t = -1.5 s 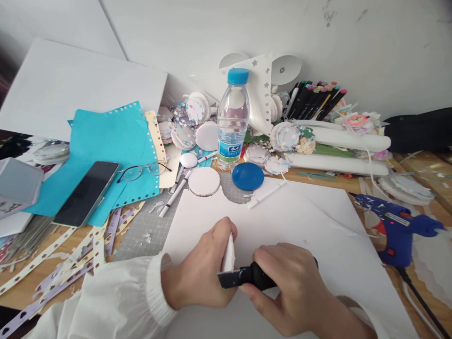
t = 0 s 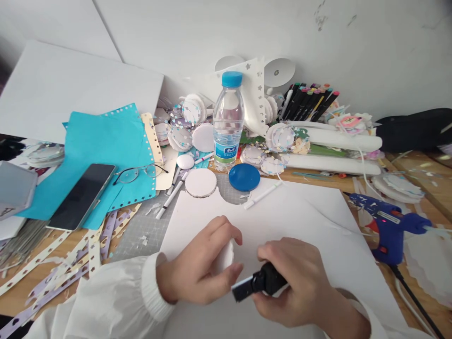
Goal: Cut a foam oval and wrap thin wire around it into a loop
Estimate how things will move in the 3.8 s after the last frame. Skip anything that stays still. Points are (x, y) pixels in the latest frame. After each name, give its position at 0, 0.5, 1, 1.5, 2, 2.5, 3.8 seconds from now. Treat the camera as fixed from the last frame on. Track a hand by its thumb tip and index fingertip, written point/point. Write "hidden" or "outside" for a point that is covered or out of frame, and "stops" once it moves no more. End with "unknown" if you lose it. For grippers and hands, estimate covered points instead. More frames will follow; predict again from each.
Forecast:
white foam oval: (225, 258) (230, 264) (231, 272) (228, 265) (229, 268) (230, 270) (209, 253)
black utility knife: (270, 278) (269, 299) (266, 290) (271, 294) (257, 281) (257, 282) (307, 223)
left hand: (238, 268)/(244, 250) (230, 287)/(255, 241) (241, 297)/(254, 229) (224, 282)/(238, 255) (235, 303)/(238, 265) (244, 309)/(238, 267) (208, 276)/(220, 242)
right hand: (253, 276)/(259, 266) (259, 268)/(246, 268) (257, 261)/(239, 252) (253, 269)/(246, 258) (239, 290)/(252, 283) (238, 293)/(254, 288) (286, 233)/(287, 214)

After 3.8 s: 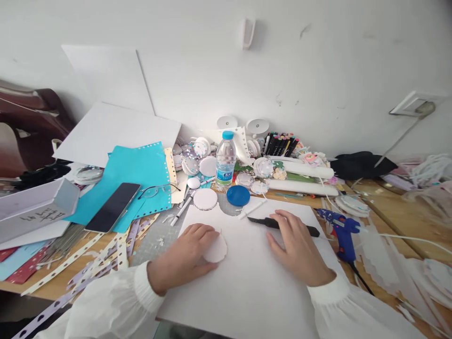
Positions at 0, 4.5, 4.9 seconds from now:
white foam oval: (214, 247) (234, 235) (234, 235)
thin silver wire: hidden (265, 269) (156, 182)
left hand: (213, 264)/(222, 238) (244, 289)/(249, 278) (168, 191)/(162, 222)
right hand: (269, 233)/(269, 219) (256, 274)/(248, 304) unknown

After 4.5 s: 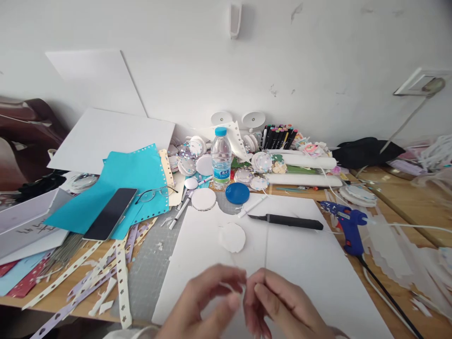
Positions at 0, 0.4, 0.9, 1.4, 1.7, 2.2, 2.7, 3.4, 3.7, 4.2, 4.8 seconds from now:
thin silver wire: (265, 273) (138, 189) (198, 252) (245, 303) (246, 286) (242, 280) (245, 283) (245, 292) (245, 304) (249, 294) (245, 307)
left hand: (242, 297)/(249, 283) (151, 198)/(148, 231) unknown

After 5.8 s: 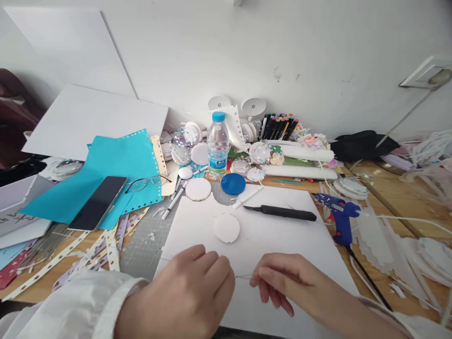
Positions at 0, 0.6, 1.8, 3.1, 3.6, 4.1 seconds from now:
thin silver wire: (242, 277) (240, 285) (239, 266) (243, 283) (240, 274) (239, 281)
left hand: (221, 284)/(223, 294) (229, 287)/(226, 305) (222, 269)/(218, 285) (230, 287)/(218, 302) (227, 278)/(229, 273) (228, 290)/(219, 306)
right hand: (257, 269)/(252, 290) (262, 283)/(252, 292) (263, 269)/(254, 266) (272, 273)/(263, 275) (251, 271)/(253, 290) (263, 275)/(256, 281)

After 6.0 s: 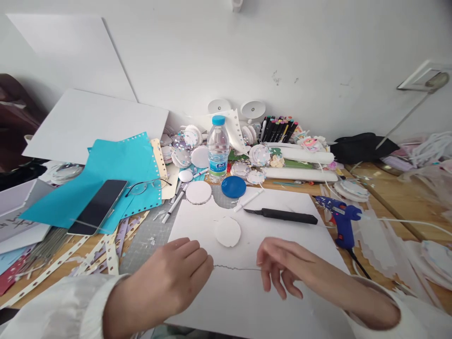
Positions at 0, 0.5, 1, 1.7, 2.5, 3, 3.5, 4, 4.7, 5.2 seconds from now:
thin silver wire: (235, 268) (234, 276) (233, 264) (234, 296) (231, 269) (233, 280) (235, 275) (237, 289) (237, 286) (236, 286)
left hand: (210, 270)/(210, 275) (214, 273)/(212, 280) (207, 263)/(209, 274) (212, 285)/(211, 285) (206, 276)/(209, 279) (206, 284)/(214, 277) (209, 271)/(205, 291) (226, 287)/(222, 303) (209, 287)/(222, 302) (213, 286)/(224, 300)
right hand: (264, 247)/(263, 273) (250, 292)/(258, 297) (267, 262)/(257, 252) (253, 320)/(257, 314) (258, 251)/(252, 277) (256, 305)/(261, 298) (273, 274)/(266, 294) (251, 288)/(261, 299) (250, 281)/(271, 300) (250, 277)/(264, 296)

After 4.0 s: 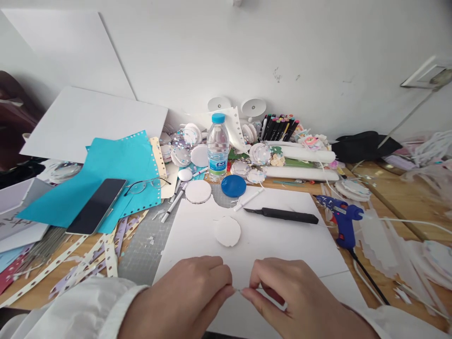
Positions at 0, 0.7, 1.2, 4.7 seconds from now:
thin silver wire: (237, 290) (237, 287) (236, 286) (281, 289)
clear water bottle with blue cap: (218, 149) (218, 149) (218, 149) outside
left hand: (225, 288)/(222, 304) (208, 287)/(221, 303) (213, 286)/(223, 301) outside
right hand: (251, 288)/(262, 300) (250, 281)/(272, 302) (250, 277)/(264, 297) (300, 258)/(286, 271)

